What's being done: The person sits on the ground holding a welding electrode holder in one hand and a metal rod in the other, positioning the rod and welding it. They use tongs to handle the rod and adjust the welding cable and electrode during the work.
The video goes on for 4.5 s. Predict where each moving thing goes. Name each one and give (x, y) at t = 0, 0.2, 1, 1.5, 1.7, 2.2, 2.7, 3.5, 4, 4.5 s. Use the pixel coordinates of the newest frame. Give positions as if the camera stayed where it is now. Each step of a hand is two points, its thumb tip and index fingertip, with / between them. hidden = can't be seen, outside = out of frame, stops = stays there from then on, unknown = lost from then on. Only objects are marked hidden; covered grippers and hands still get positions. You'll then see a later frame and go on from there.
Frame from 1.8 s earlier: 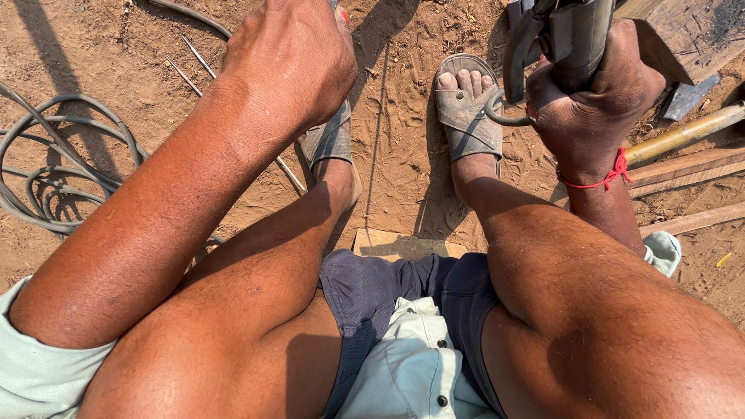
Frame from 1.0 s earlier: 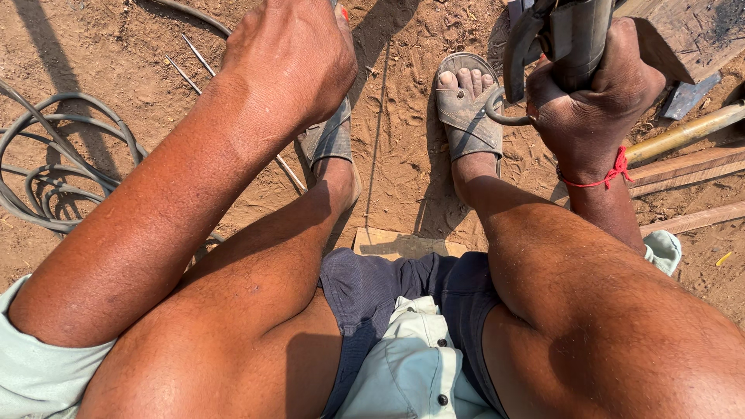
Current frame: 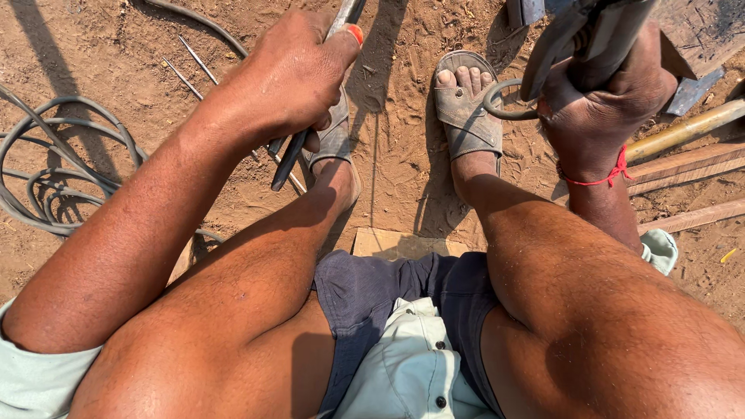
welding electrode holder: (603, 37) (600, 37) (596, 26) (591, 26) (599, 26) (637, 45) (627, 53) (616, 56) (616, 58) (652, 67)
long metal tongs: (343, 21) (342, 27) (330, 36) (330, 36) (327, 29) (301, 25) (296, 33) (298, 34) (299, 34) (299, 12)
grey welding cable: (487, 102) (486, 103) (482, 97) (480, 97) (482, 96) (497, 101) (498, 108) (496, 110) (496, 111) (507, 107)
left hand: (347, 33)/(342, 53) (342, 29)/(347, 51) (330, 20)/(334, 52) (328, 21)/(334, 52) (332, 24)/(331, 53) (291, 43)/outside (261, 57)/outside (264, 59)/outside (264, 59)/outside (250, 69)/outside
right hand: (568, 54)/(586, 43) (576, 61)/(583, 42) (566, 37)/(581, 26) (564, 30)/(575, 27) (571, 34)/(588, 16) (600, 59)/(617, 54) (598, 77)/(613, 54) (584, 69)/(602, 71) (591, 81)/(600, 70) (604, 96)/(618, 91)

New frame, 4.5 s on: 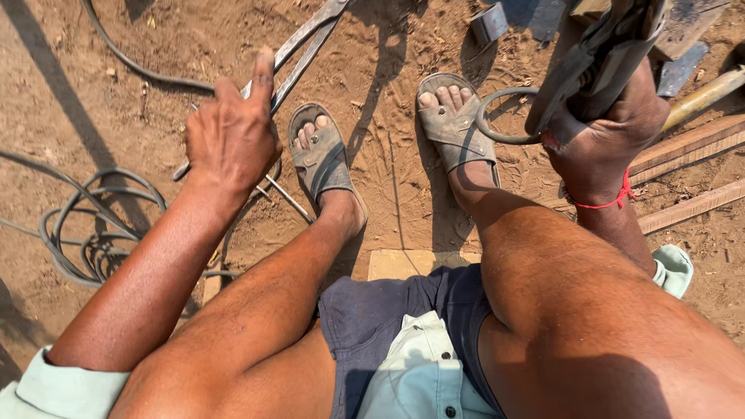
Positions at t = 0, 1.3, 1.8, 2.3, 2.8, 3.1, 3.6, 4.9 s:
welding electrode holder: (608, 61) (744, 231) (693, 229) (687, 232) (681, 232) (734, 220) outside (740, 209)
long metal tongs: (285, 68) (408, 99) (442, 113) (409, 95) (453, 120) (467, 104) (459, 80) (475, 67)
grey welding cable: (481, 119) (514, 145) (501, 152) (498, 154) (497, 152) (505, 148) (515, 146) (509, 150)
flat metal blade with socket: (494, 21) (494, 21) (484, 34) hidden hidden hidden hidden hidden
left hand: (250, 122)/(258, 56) (385, 154)/(388, 141) (426, 162)/(432, 151) (397, 148)/(401, 129) (419, 164)/(430, 132) (431, 157)/(439, 122) (441, 141)/(439, 114) (452, 116)/(442, 107)
right hand: (570, 94)/(581, 87) (729, 207)/(709, 227) (715, 207)/(697, 225) (708, 207)/(691, 221) (703, 210)/(685, 224) (710, 200)/(712, 205) (715, 191)/(723, 207) (705, 191)/(716, 198)

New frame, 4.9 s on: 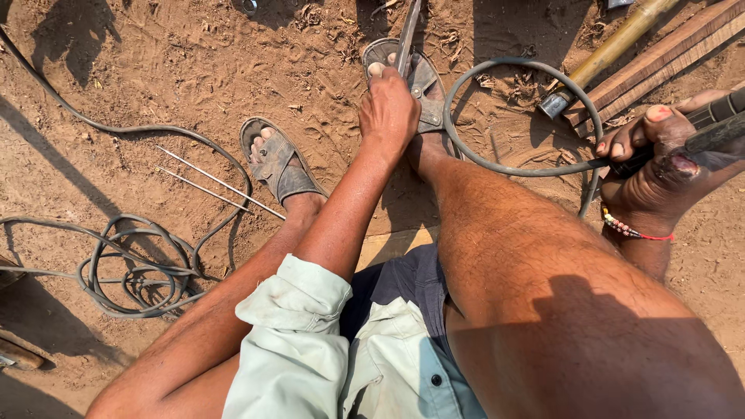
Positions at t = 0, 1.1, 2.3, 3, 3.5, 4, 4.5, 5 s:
welding electrode holder: (708, 126) (682, 95) outside outside outside outside outside outside
long metal tongs: (409, 33) (240, 69) (178, 81) (158, 95) (152, 97) (158, 96) (163, 98) (165, 70)
grey welding cable: (448, 116) (440, 123) (360, 74) (362, 80) (356, 81) (347, 84) stops
left hand: (399, 90)/(389, 84) (206, 161)/(199, 158) (195, 156)/(180, 133) (173, 141)/(155, 128) (164, 130)/(148, 122) (166, 137)/(153, 126) (172, 138)/(154, 125) (174, 141)/(156, 124)
right hand: (662, 113)/(681, 117) (633, 80)/(654, 91) (416, 1)/(454, 9) (400, 20)/outside (388, 3)/outside (365, 2)/outside (365, 3)/outside (344, 13)/outside

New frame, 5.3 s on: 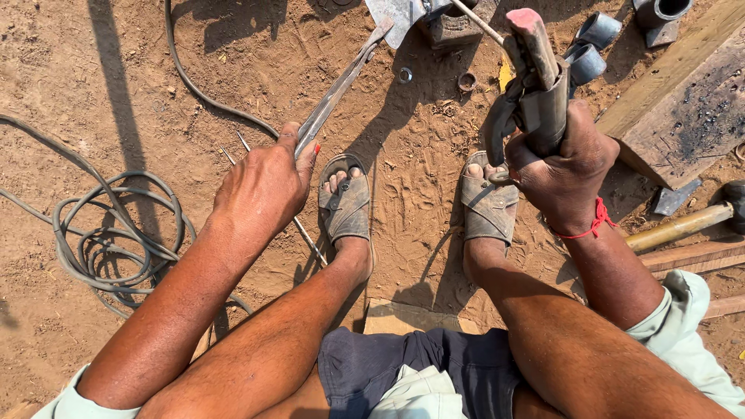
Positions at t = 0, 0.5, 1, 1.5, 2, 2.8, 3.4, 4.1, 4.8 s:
welding electrode holder: (540, 93) (525, 89) (523, 88) (527, 92) (526, 94) stops
flat metal blade with socket: (397, 16) (396, 17) (399, 29) (399, 36) (397, 40) hidden hidden hidden hidden

